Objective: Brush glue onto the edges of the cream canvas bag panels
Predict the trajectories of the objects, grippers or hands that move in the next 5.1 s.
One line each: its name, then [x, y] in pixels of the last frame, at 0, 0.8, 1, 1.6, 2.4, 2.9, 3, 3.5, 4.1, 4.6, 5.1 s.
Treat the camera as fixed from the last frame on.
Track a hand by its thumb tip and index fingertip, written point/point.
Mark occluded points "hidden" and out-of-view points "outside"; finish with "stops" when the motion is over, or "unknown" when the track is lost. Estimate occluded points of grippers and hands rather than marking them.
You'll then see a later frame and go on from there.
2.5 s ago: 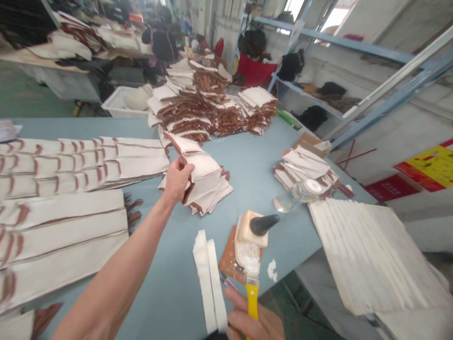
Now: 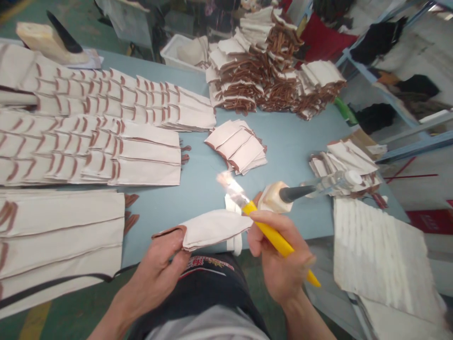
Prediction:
yellow-handled glue brush: [265, 227] [251, 248] [245, 266] [237, 302] [253, 230] [249, 234] [249, 235] [244, 240] [242, 189] [249, 188] [242, 262]
cream canvas bag panel with brown trim: [207, 230] [202, 218] [200, 219] [200, 220] [207, 229] [206, 250] [206, 247] [205, 238] [207, 223] [206, 224] [189, 223]
left hand: [187, 243]/[192, 262] [185, 245]/[181, 269] [185, 244]/[181, 271] [184, 247]/[184, 271] [193, 242]/[204, 243] [195, 248]/[211, 233] [193, 243]/[209, 230] [196, 230]/[210, 218] [189, 223]/[201, 219] [194, 245]/[207, 253] [186, 244]/[196, 256]
right hand: [296, 251]/[242, 219] [255, 235]/[235, 258] [241, 251]/[225, 270] [230, 283]/[218, 301] [269, 209]/[251, 229] unknown

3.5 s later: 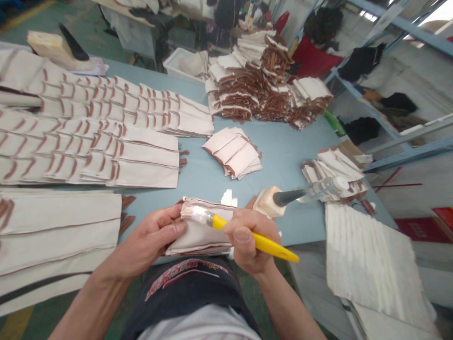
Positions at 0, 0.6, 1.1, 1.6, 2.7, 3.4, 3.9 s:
yellow-handled glue brush: [237, 232] [237, 188] [243, 188] [235, 253] [246, 233] [240, 231] [233, 234]
cream canvas bag panel with brown trim: [202, 232] [204, 220] [203, 220] [186, 221] [196, 219] [200, 228] [196, 227]
left hand: [193, 224]/[206, 216] [187, 219]/[197, 217] [191, 241]/[203, 249] [183, 240]/[192, 252] [193, 225]/[196, 229] [198, 223]/[199, 222] [200, 218]/[201, 217]
right hand: [237, 227]/[220, 233] [232, 182]/[225, 187] [240, 181]/[232, 184] [228, 240]/[215, 252] [254, 216]/[236, 235] [232, 228]/[219, 236] [222, 237]/[211, 239]

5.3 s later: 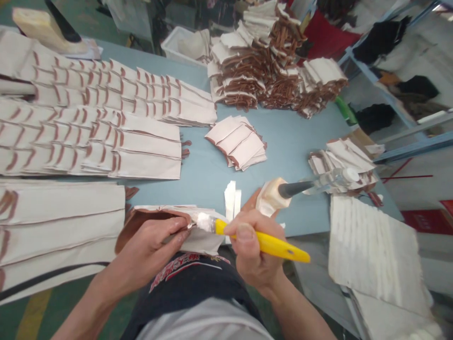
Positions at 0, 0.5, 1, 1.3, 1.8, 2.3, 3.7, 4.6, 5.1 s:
yellow-handled glue brush: [244, 235] [231, 257] [238, 239] [246, 215] [245, 210] [244, 205] [256, 200] [263, 233] [263, 242]
cream canvas bag panel with brown trim: [184, 227] [186, 209] [185, 211] [202, 221] [211, 242] [207, 242] [208, 242] [201, 235] [199, 225]
left hand: [188, 228]/[192, 240] [188, 228]/[192, 240] [187, 226]/[191, 241] [197, 221]/[199, 220] [193, 218]/[198, 220] [196, 228]/[196, 228] unknown
right hand: [238, 231]/[223, 242] [221, 241]/[211, 257] [232, 224]/[217, 239] [253, 194]/[239, 218] unknown

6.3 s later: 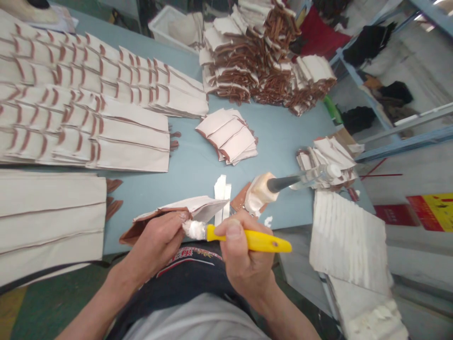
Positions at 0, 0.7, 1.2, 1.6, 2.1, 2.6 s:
yellow-handled glue brush: [234, 237] [230, 213] [227, 198] [237, 215] [222, 226] [258, 207]
cream canvas bag panel with brown trim: [183, 213] [197, 229] [200, 220] [198, 217] [203, 207] [181, 198]
left hand: [186, 221]/[189, 237] [190, 218]/[199, 221] [193, 211]/[200, 212] [184, 209]/[192, 204] [183, 209]/[185, 219] [175, 224]/[187, 234]

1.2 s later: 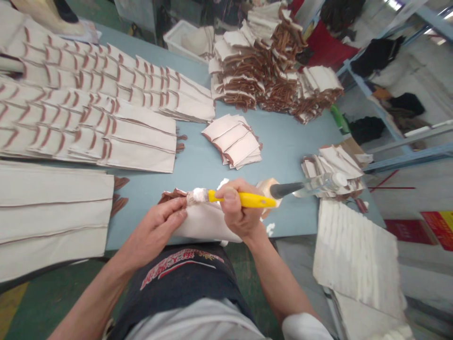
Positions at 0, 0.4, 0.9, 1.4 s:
yellow-handled glue brush: [230, 198] [239, 216] [224, 224] [260, 208]
cream canvas bag panel with brown trim: [202, 219] [200, 217] [206, 207] [185, 197]
left hand: [196, 210]/[203, 211] [187, 208]/[195, 204] [187, 208]/[188, 218] [177, 222]/[189, 233]
right hand: [225, 196]/[213, 207] [228, 214]/[223, 220] [217, 220]/[206, 228] [265, 189]/[248, 207]

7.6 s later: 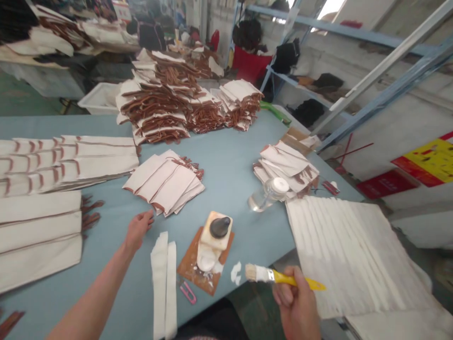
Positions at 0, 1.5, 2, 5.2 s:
yellow-handled glue brush: [285, 279] hidden [70, 316] [222, 300]
cream canvas bag panel with brown trim: [174, 190] [88, 262] outside hidden
left hand: [155, 210]/[153, 210] [91, 261]/[85, 284] outside unknown

